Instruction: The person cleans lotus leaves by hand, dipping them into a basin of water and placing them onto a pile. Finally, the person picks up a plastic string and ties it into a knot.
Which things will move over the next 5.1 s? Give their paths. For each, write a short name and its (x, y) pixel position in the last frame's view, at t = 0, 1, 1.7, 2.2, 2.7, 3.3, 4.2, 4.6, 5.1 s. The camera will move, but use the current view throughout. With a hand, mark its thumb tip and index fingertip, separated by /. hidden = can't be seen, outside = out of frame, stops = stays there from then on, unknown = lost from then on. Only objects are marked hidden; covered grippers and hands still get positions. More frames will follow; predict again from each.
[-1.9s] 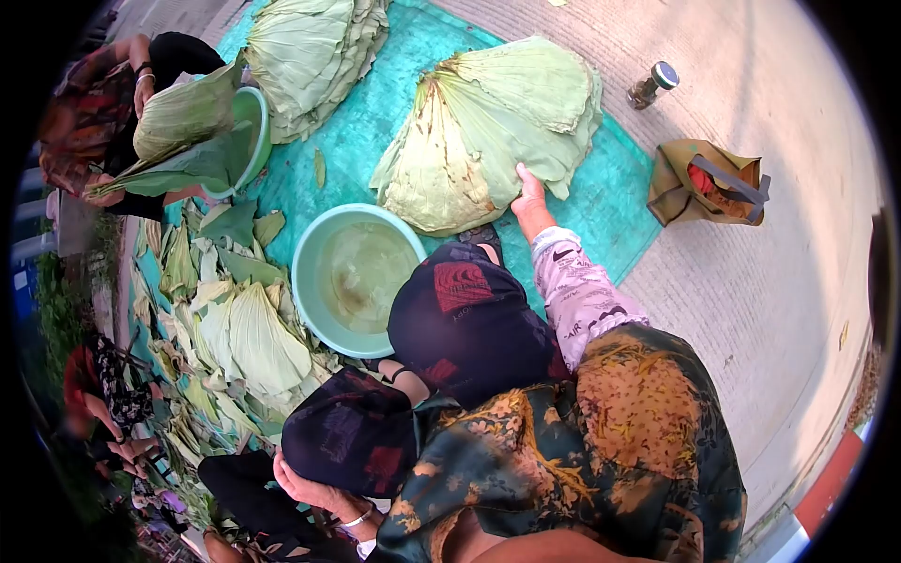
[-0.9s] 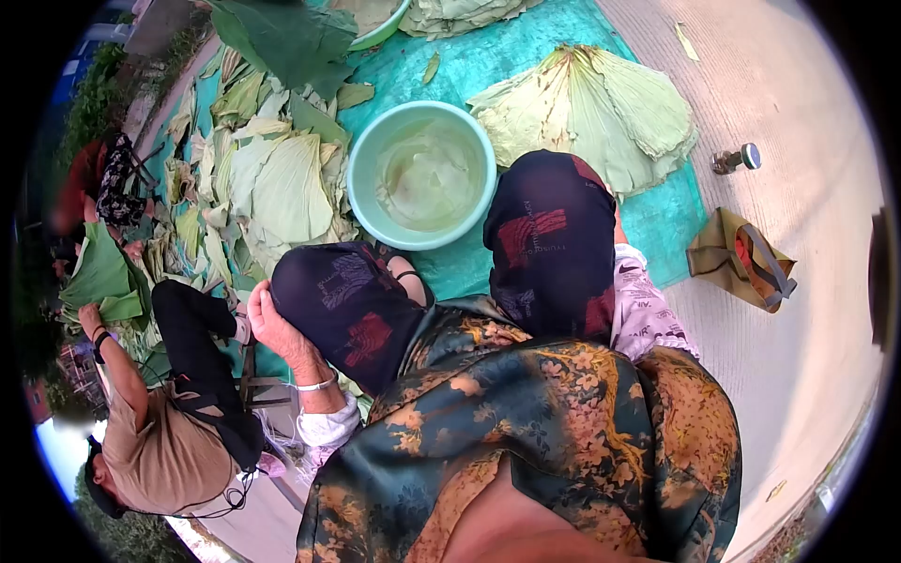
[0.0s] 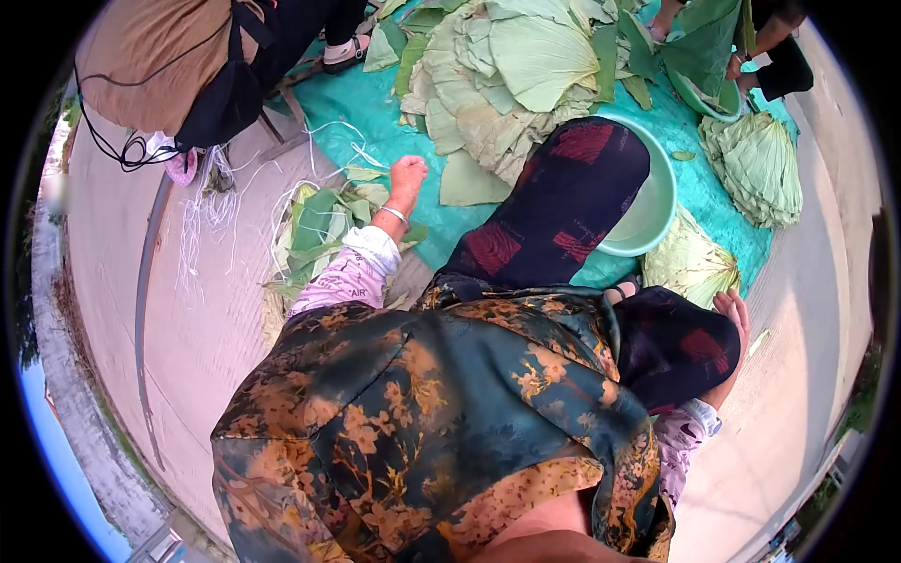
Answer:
white plastic string: hidden hidden (235, 279) (235, 279) (235, 279) (255, 249) (474, 136) (674, 151) (718, 165)
yellow-green lotus leaf with brown edges: (315, 225) (299, 248) (230, 192) (248, 233) (250, 252) (253, 252) (253, 252) hidden hidden
left hand: (422, 164)/(425, 162) (352, 247)/(353, 241) (186, 219)/(182, 219) (230, 269)/(230, 271) (284, 277)/(267, 287) (311, 232)/(305, 231) (443, 155)/(454, 146) (739, 212)/(750, 220) (758, 173)/(760, 160)
right hand: (736, 303)/(732, 291) (707, 327)/(703, 313) (696, 320)/(692, 307) (692, 321)/(690, 307) (692, 323)/(690, 309) (694, 323)/(692, 309) (749, 290)/(755, 276) (763, 225)/(760, 188) (792, 238)/(786, 230)

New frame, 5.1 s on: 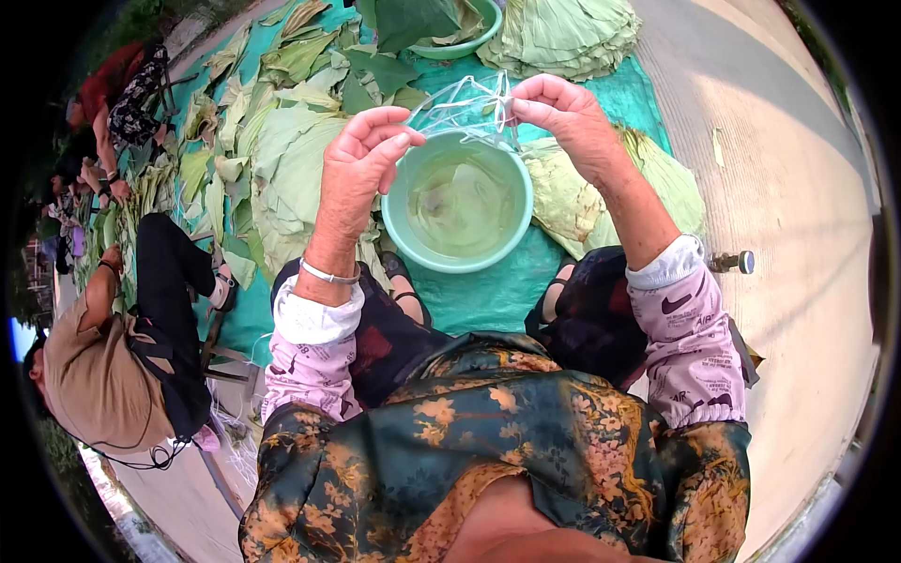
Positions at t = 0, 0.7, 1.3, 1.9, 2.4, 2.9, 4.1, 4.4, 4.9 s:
white plastic string: (472, 107) (481, 134) (469, 132) (465, 134) (472, 133) (477, 137) (480, 129) (486, 119) (486, 116)
left hand: (404, 133)/(404, 114) (424, 134)/(423, 128) (459, 141)/(464, 140) (443, 136)/(448, 137) (477, 147)/(478, 144) (480, 148)/(482, 148) (462, 133)/(465, 125) (465, 147)/(468, 129) (463, 143)/(456, 128)
right hand: (516, 103)/(509, 102) (507, 131)/(506, 122) (499, 146)/(498, 134) (553, 99)/(550, 90) (503, 144)/(507, 133) (505, 143)/(508, 136) (513, 135)/(512, 139) (520, 121)/(514, 126) (521, 119)/(513, 124)

